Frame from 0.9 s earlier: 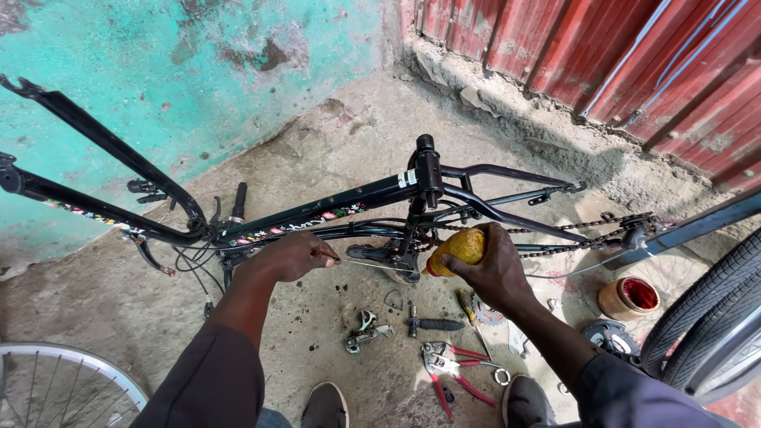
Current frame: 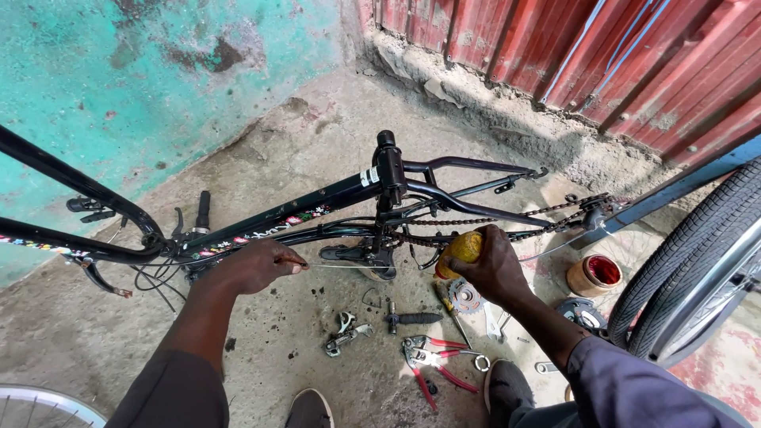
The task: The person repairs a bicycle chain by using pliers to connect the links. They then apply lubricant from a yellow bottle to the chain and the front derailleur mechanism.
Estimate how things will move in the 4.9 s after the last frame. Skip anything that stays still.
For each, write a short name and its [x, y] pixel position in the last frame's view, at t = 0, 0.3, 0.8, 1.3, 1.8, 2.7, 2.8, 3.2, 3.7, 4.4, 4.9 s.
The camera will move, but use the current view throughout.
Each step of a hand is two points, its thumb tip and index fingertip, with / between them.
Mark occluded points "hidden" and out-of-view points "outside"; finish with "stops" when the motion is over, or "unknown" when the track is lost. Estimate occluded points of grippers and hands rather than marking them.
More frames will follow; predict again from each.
yellow lubricant bottle with red cap: [460, 253] [474, 249] [489, 247] [478, 251] [454, 252] [450, 251] [452, 252] [451, 248] [450, 246] [438, 249] [446, 246]
right hand: [446, 264]/[474, 239] [458, 257]/[488, 235] [473, 250]/[506, 233] [467, 256]/[495, 240] [443, 252]/[469, 242] [438, 256]/[468, 235] [440, 256]/[469, 235] [438, 257]/[466, 232] [440, 255]/[467, 233] [429, 257]/[455, 233] [436, 254]/[463, 230]

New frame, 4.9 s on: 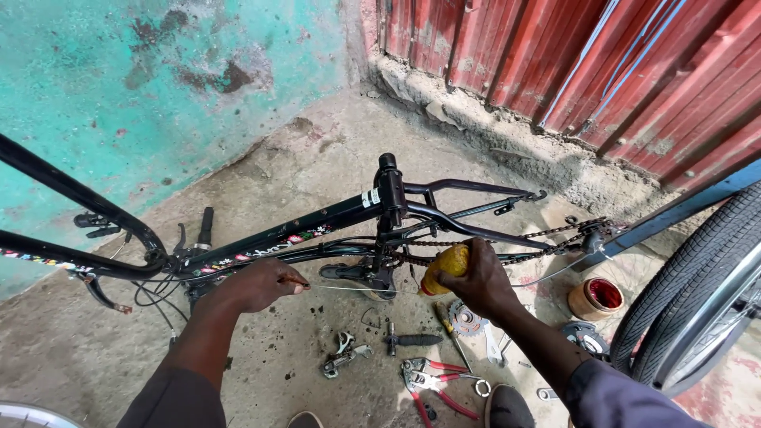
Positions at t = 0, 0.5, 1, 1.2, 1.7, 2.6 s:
yellow lubricant bottle with red cap: [445, 269] [468, 238] [401, 385] [420, 342] [406, 324] [404, 328]
thin steel bicycle cable: [366, 289] [365, 286] [368, 272] [362, 280] [360, 291] [454, 237]
left hand: [299, 286]/[301, 286] [301, 285]/[302, 284] [296, 273]/[297, 272] [293, 277]/[296, 274] [287, 286]/[289, 284] [400, 274]/[401, 272]
right hand: [435, 277]/[461, 253] [481, 227]/[482, 227] [411, 406]/[400, 357] [415, 357]/[422, 322] [406, 334]/[426, 312] [509, 214]/[513, 207]

